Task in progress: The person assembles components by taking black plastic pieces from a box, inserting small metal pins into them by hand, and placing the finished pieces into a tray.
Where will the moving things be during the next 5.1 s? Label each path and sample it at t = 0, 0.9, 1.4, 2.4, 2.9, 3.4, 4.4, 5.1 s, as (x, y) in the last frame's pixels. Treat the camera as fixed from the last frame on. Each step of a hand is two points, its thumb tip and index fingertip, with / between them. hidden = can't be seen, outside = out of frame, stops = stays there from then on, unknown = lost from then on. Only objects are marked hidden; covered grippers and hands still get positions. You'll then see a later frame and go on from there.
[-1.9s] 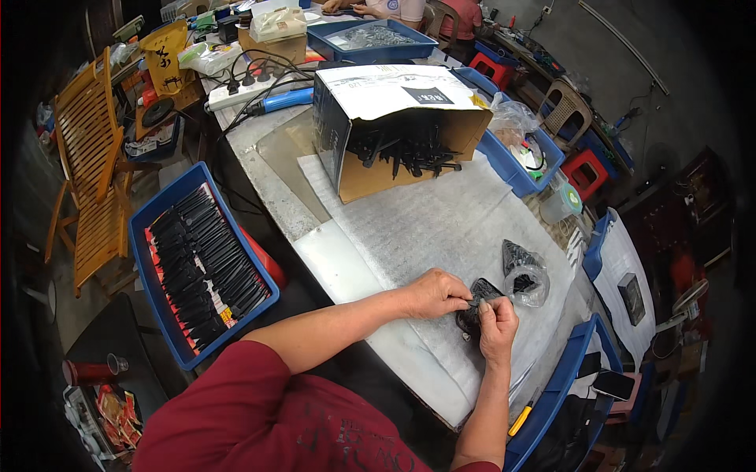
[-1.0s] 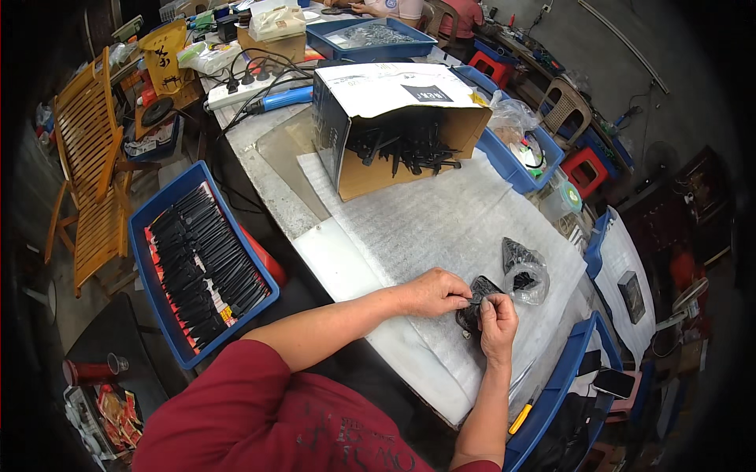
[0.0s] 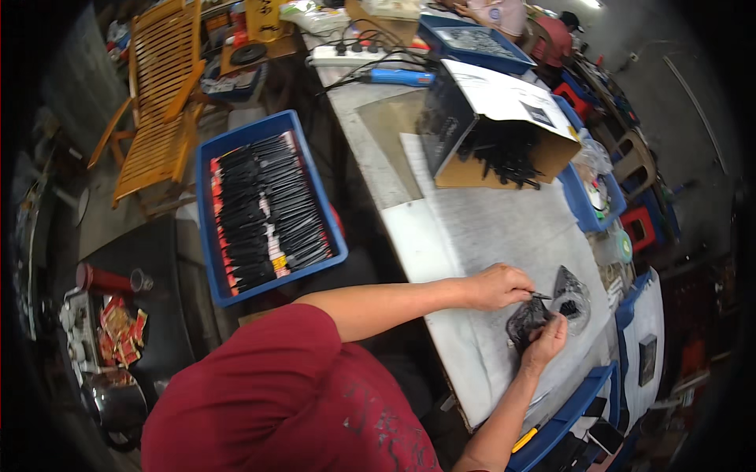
black plastic stick piece: (537, 295) (261, 192) (274, 213) hidden hidden hidden hidden hidden
black plastic stick piece: hidden hidden hidden hidden hidden hidden (502, 243) (547, 278)
left hand: (525, 298)/(530, 291) (259, 200)/(258, 194) (272, 218)/(273, 212) (301, 219)/(302, 218) (348, 210)/(354, 197) (482, 218)/(492, 209) (480, 244)/(482, 238) (548, 291)/(547, 290)
right hand: (558, 314)/(549, 312) (560, 314)/(550, 317) (560, 315)/(550, 318) (556, 315)/(547, 318) (549, 315)/(544, 314) (542, 310)/(536, 315) (538, 311)/(537, 310) (547, 314)/(546, 309)

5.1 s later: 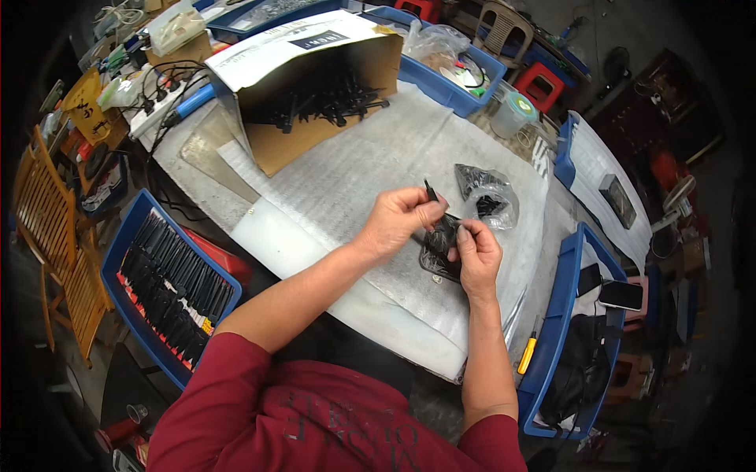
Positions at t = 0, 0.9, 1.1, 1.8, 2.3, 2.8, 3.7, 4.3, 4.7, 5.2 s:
black plastic stick piece: (432, 196) (430, 201) (433, 201) (433, 201) (433, 201) (447, 220) (450, 234) (449, 235) (450, 233) (449, 228)
right hand: (461, 230)/(458, 224) (486, 227)/(488, 223) (494, 218)/(494, 213) (459, 242)/(462, 238) (466, 246)/(466, 240) (472, 229)/(470, 222) (472, 225)/(470, 228) (467, 228)/(465, 234) (468, 226)/(466, 230) (494, 213)/(486, 216)

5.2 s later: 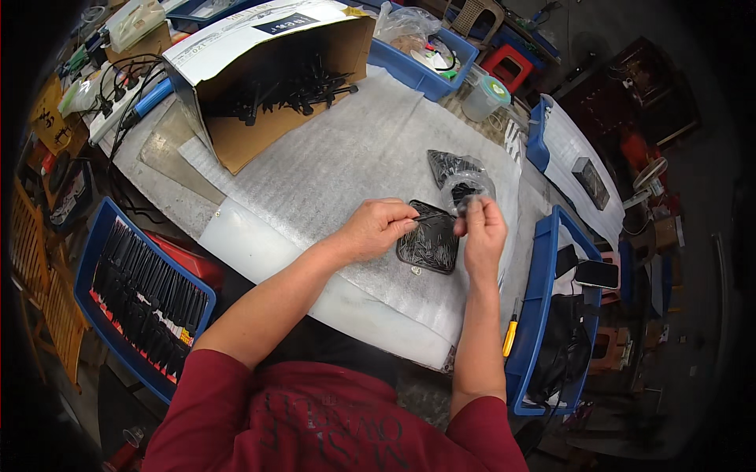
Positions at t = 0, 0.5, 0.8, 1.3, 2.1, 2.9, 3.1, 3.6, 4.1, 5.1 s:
black plastic stick piece: (425, 217) (424, 216) (425, 217) (428, 221) (429, 227) (426, 235) (426, 237) (428, 232) stops
left hand: (415, 225)/(416, 220) (414, 223)/(415, 217) (415, 224)/(416, 219) (416, 228)/(419, 222) (417, 234)/(419, 226) (415, 240)/(418, 232) (415, 243)/(418, 234) (417, 239)/(419, 231) stops
right hand: (471, 200)/(462, 203) (462, 193)/(465, 191) (463, 194)/(465, 191) (455, 218)/(454, 206) (451, 229)/(450, 215) (445, 236)/(443, 219) (440, 238)/(438, 220) (444, 225)/(442, 218) (440, 227)/(441, 230) (436, 226)/(436, 232)

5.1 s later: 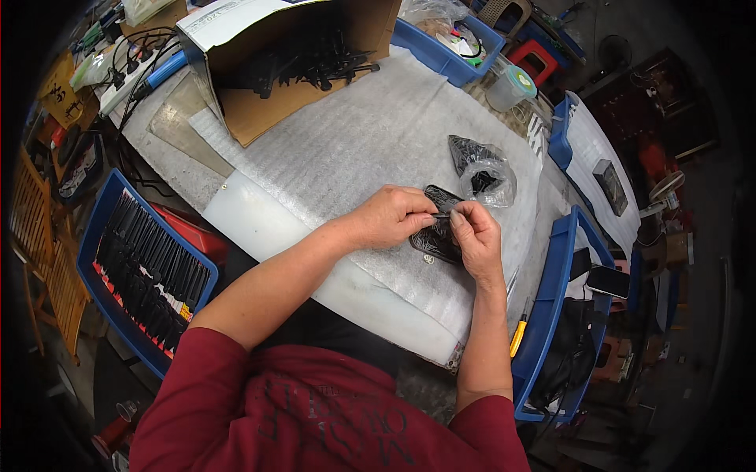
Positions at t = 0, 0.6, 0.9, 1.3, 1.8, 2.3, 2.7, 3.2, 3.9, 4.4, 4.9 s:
black plastic stick piece: (441, 215) (441, 214) (439, 215) (438, 213) (440, 214) (439, 212) (445, 206) (437, 209) (438, 214) (274, 233) (125, 263)
left hand: (432, 221)/(434, 213) (431, 219)/(434, 210) (431, 222)/(432, 215) (429, 218)/(431, 209) (431, 220)/(433, 212) (431, 216)/(433, 210) (430, 215)/(433, 210) (430, 220)/(428, 211) (421, 223)/(417, 221) (270, 246)/(266, 235) (126, 263)/(120, 261)
right hand: (453, 214)/(452, 220) (454, 212)/(450, 218) (450, 213)/(451, 217) (449, 211)/(451, 215) (449, 212)/(451, 221) (451, 206)/(452, 218) (456, 202)/(457, 214) (449, 202)/(452, 213) (448, 205)/(453, 216) (459, 200)/(455, 200) (464, 198)/(461, 200)

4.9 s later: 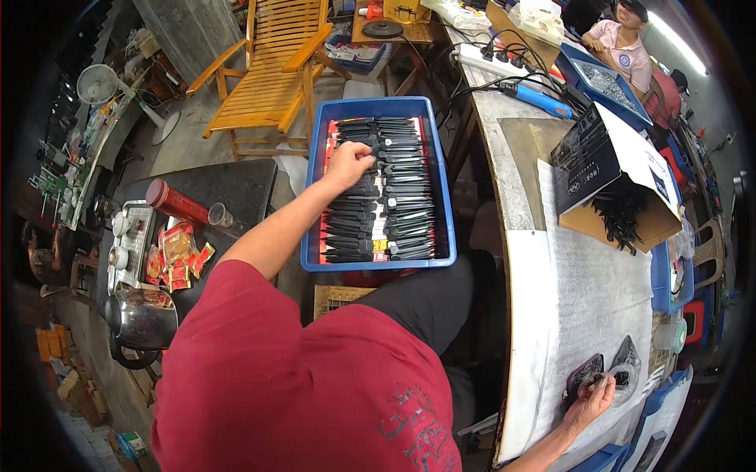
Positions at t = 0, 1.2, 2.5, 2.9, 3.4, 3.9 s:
left hand: (374, 159)/(370, 152) (408, 171)/(410, 166) (608, 220)/(622, 210) (603, 222)/(611, 211) (585, 219)/(589, 216) (582, 230)/(592, 228)
right hand: (605, 377)/(601, 376) (602, 377)/(597, 377) (593, 373)/(588, 374) stops

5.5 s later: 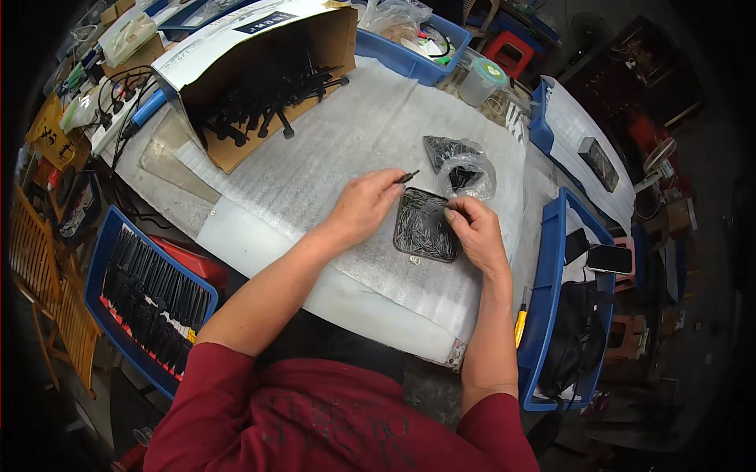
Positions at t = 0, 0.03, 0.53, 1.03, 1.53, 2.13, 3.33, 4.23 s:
black plastic stick piece: (404, 178) (402, 177) (407, 182) (410, 186) (415, 194) (415, 198) (421, 200) (427, 209)
left hand: (402, 188)/(405, 176) (401, 187)/(403, 175) (406, 191)/(406, 182) (406, 194)/(408, 185) (409, 200)/(410, 192) (410, 204)/(410, 195) (413, 208)/(412, 200) (417, 217)/(418, 208)
right hand: (452, 210)/(452, 208) (453, 212)/(454, 209) (450, 227)/(451, 221) (444, 224)/(445, 222) (449, 212)/(454, 209) (435, 217)/(436, 212) (444, 209)/(438, 199) (445, 204)/(442, 207)

